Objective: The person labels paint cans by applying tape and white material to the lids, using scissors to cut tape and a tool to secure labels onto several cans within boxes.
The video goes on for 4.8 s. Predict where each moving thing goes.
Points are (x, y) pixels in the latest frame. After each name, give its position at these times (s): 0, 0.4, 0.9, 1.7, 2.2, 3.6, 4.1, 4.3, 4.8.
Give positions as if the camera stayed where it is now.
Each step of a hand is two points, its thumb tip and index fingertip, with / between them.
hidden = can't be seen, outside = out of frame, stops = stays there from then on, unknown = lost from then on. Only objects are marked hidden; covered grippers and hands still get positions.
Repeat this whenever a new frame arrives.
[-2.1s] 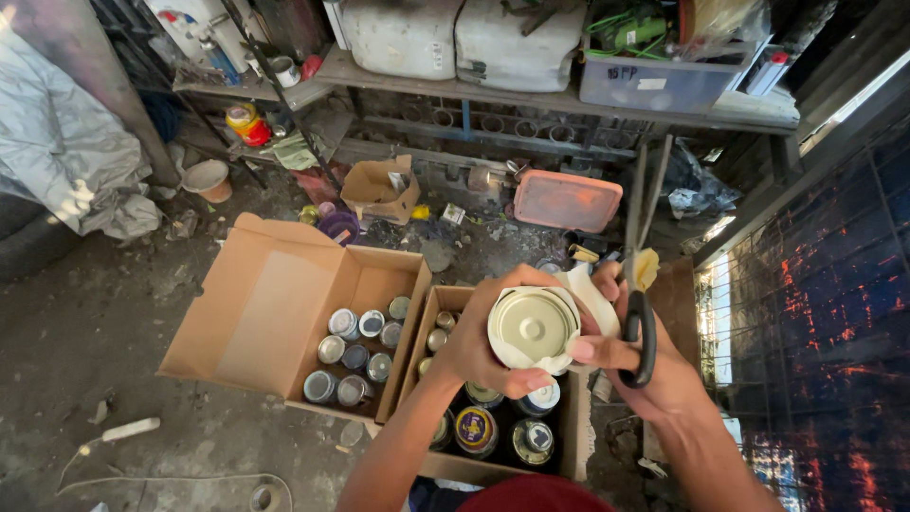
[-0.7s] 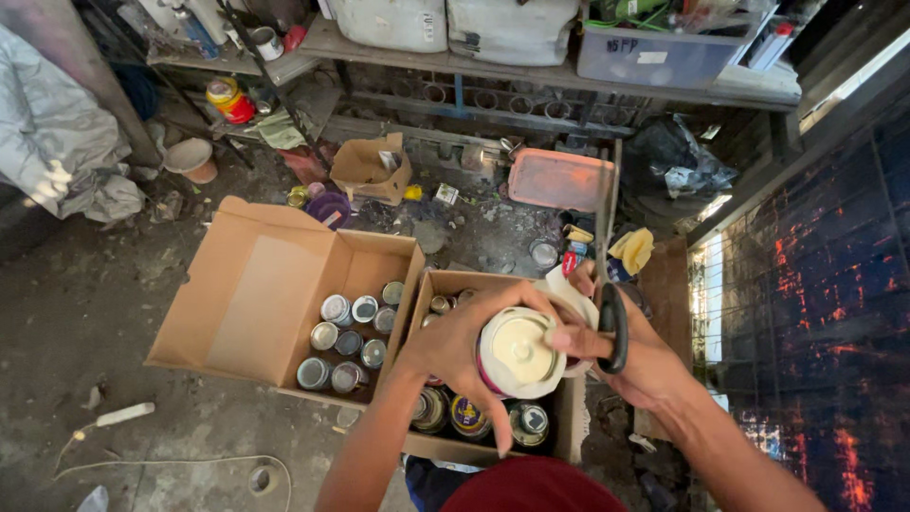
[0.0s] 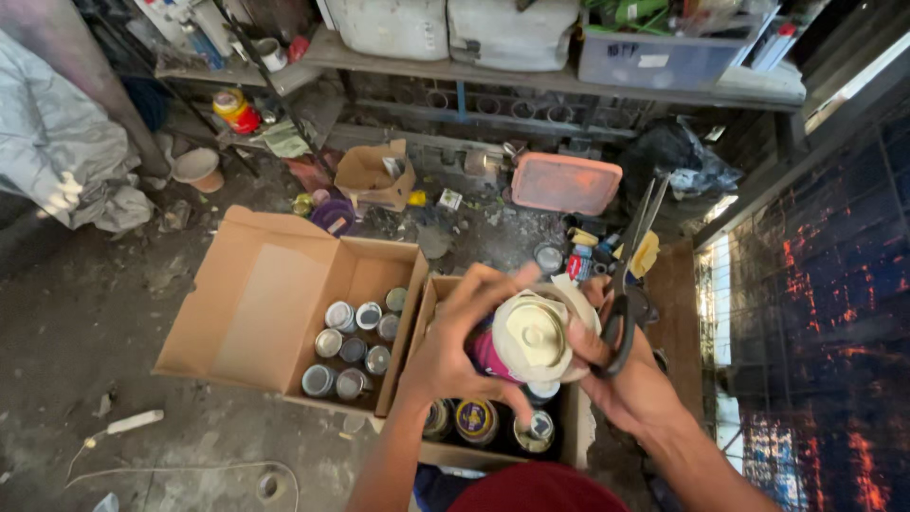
purple paint can with cream lid: (526, 338) (513, 339) (509, 345) (522, 372) (519, 371) (511, 377) (519, 380) (514, 370) (524, 371)
large black-handled scissors: (624, 273) (603, 273) (597, 279) (611, 288) (616, 291) (607, 289) (606, 291) (614, 286) (593, 264)
roll of masking tape: (579, 304) (565, 299) (562, 313) (571, 320) (575, 326) (565, 326) (566, 324) (573, 322) (557, 297)
left hand: (528, 411)/(525, 278) (545, 396)/(511, 296) (534, 401)/(516, 305) (533, 432)/(529, 332) (530, 433)/(533, 332) (506, 431)/(525, 346) (514, 435)/(530, 346) (511, 431)/(532, 346) (516, 422)/(531, 342)
right hand: (577, 325)/(591, 305) (568, 318)/(570, 291) (556, 351)/(569, 302) (569, 363)/(580, 309) (562, 377)/(579, 318) (564, 382)/(577, 315) (563, 387)/(578, 314) (569, 366)/(581, 309) (552, 333)/(567, 283)

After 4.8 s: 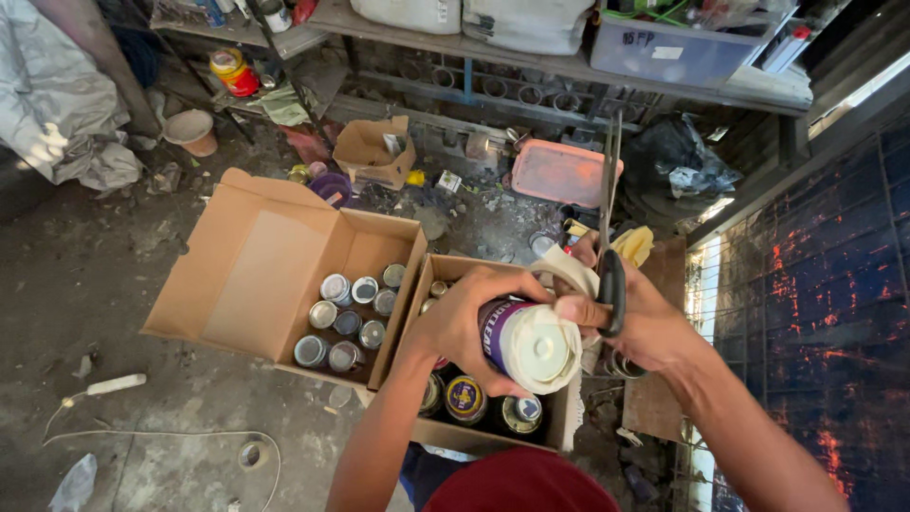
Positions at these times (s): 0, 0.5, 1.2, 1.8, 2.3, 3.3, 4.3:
purple paint can with cream lid: (530, 344) (530, 298) (543, 314) (543, 327) (530, 325) (533, 319) (495, 310)
large black-handled scissors: (607, 242) (621, 192) (595, 184) (592, 206) (579, 216) (668, 284) (569, 311)
roll of masking tape: (567, 273) (569, 228) (551, 220) (549, 240) (537, 244) (628, 297) (532, 333)
left hand: (520, 393)/(540, 315) (519, 350)/(543, 274) (520, 358)/(567, 283) (512, 375)/(565, 293) (507, 367)/(553, 294) (529, 328)/(528, 294) (398, 273)/(390, 252)
right hand: (561, 308)/(578, 260) (558, 275)/(593, 226) (543, 281)/(575, 215) (549, 300)/(575, 235) (534, 292)/(561, 236) (614, 304)/(645, 297) (530, 328)/(548, 321)

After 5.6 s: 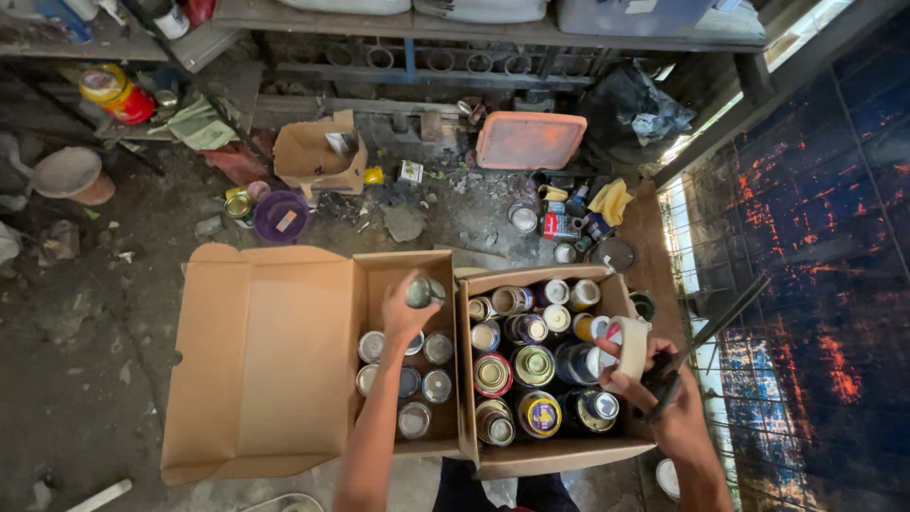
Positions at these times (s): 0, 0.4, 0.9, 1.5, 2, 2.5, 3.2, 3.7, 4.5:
large black-handled scissors: (682, 356) (736, 357) (902, 443) outside outside outside outside outside outside
roll of masking tape: (626, 350) (652, 344) (830, 376) outside outside outside outside outside outside
dark metal paint can with olive lid: (422, 293) (492, 316) (724, 358) (841, 394) (836, 401) (845, 412) (838, 433) (865, 449) (850, 447)
left hand: (437, 303)/(412, 272) (478, 314)/(474, 285) (776, 405)/(694, 301) outside/(780, 328) outside/(768, 338) (900, 438)/(794, 350) (880, 451)/(804, 359) (896, 472)/(796, 348) (885, 499)/(802, 363)
right hand: (616, 377)/(638, 354) (658, 386)/(674, 341) outside/(870, 393) outside outside outside outside outside outside

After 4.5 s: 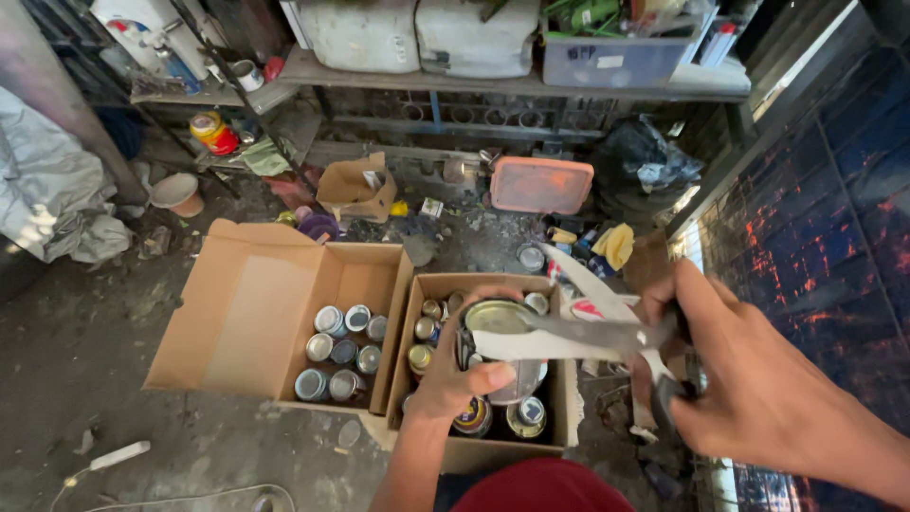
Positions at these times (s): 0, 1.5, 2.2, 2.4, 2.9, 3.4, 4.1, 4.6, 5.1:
large black-handled scissors: (641, 338) (580, 306) (577, 197) (566, 205) (503, 247) (440, 295) (412, 423) (457, 390) (502, 363)
roll of masking tape: (600, 310) (604, 272) (590, 182) (577, 188) (511, 218) (443, 275) (447, 362) (444, 334) (487, 321)
dark metal paint can with olive lid: (503, 341) (520, 323) (511, 231) (494, 232) (440, 258) (355, 296) (340, 322) (339, 359) (403, 340)
left hand: (507, 374)/(518, 296) (505, 351)/(521, 262) (560, 296)/(496, 197) (533, 261)/(467, 198) (483, 284)/(435, 229) (387, 334)/(365, 265) (368, 358)/(344, 295) (347, 420)/(366, 322) (394, 399)/(405, 305)
right hand: (662, 382)/(654, 311) (624, 344)/(634, 279) (598, 240)/(627, 182) (594, 247)/(611, 186) (546, 294)/(543, 226) (470, 348)/(463, 282) (447, 452)/(453, 386) (466, 427)/(481, 362) (534, 417)/(527, 333)

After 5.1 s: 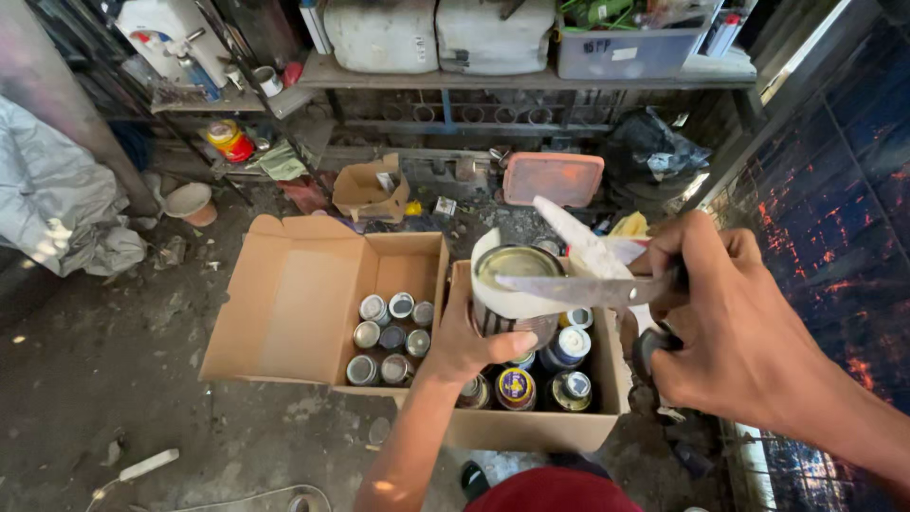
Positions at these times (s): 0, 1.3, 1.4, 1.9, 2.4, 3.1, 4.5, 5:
large black-handled scissors: (633, 293) (642, 293) (639, 288) (659, 285) (670, 269) (698, 280) (707, 277) (712, 260)
roll of masking tape: (614, 257) (636, 243) (645, 258) (665, 239) (677, 235) (700, 236) (716, 228) (705, 216)
dark metal paint can with olive lid: (518, 290) (544, 306) (542, 309) (542, 302) (562, 296) (582, 284) (593, 234) (596, 228)
left hand: (522, 341)/(509, 263) (553, 368)/(553, 273) (548, 369)/(551, 272) (543, 353)/(551, 267) (554, 350)/(569, 257) (580, 338)/(598, 267) (621, 268)/(574, 193) (638, 264)/(580, 159)
right hand: (666, 340)/(662, 260) (684, 340)/(678, 263) (685, 330)/(686, 259) (703, 324)/(702, 257) (708, 308)/(719, 246) (725, 313)/(746, 246) (721, 295)/(760, 240) (710, 281)/(759, 232)

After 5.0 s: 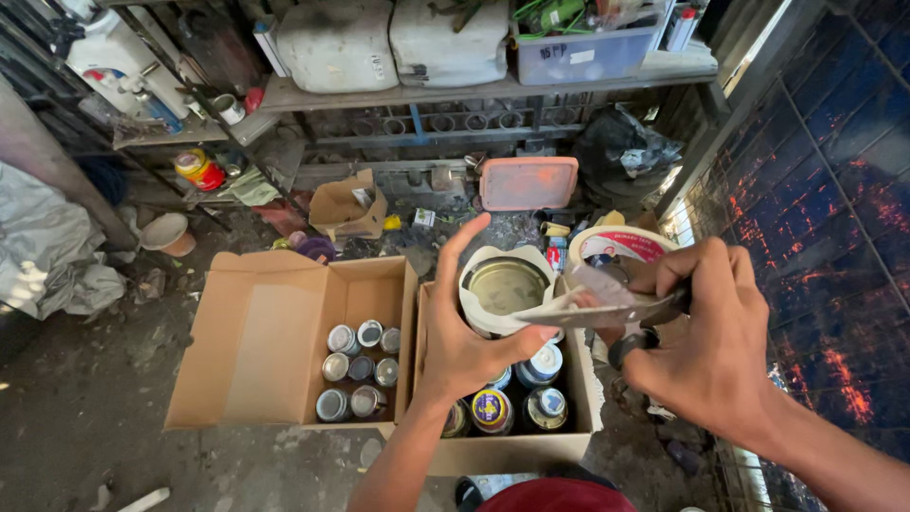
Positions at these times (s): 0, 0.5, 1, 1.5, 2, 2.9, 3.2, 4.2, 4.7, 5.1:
large black-handled scissors: (633, 313) (655, 296) (658, 301) (667, 316) (629, 271) (597, 256) (596, 252) (604, 288) (676, 280) (659, 253)
roll of masking tape: (623, 266) (611, 263) (622, 311) (513, 314) (528, 286) (534, 294) (531, 283) (562, 274) (610, 254) (580, 262)
dark metal paint can with olive lid: (506, 290) (508, 276) (514, 253) (500, 228) (516, 201) (522, 205) (525, 200) (544, 197) (494, 238) (521, 285)
left hand: (549, 328)/(489, 216) (551, 320)/(494, 204) (555, 291)/(520, 170) (530, 274)/(511, 134) (542, 246)/(537, 106) (540, 251)/(556, 111) (539, 246)/(553, 111) (572, 248)/(553, 110) (538, 313)/(486, 156) (552, 379)/(505, 202)
right hand: (636, 332)/(672, 286) (614, 310)/(684, 285) (598, 315)/(665, 281) (698, 373)/(665, 248) (643, 346)/(658, 249) (636, 313)/(620, 244) (633, 316)/(624, 242) (540, 282)/(590, 282) (585, 280)/(642, 277) (578, 313)/(614, 263)

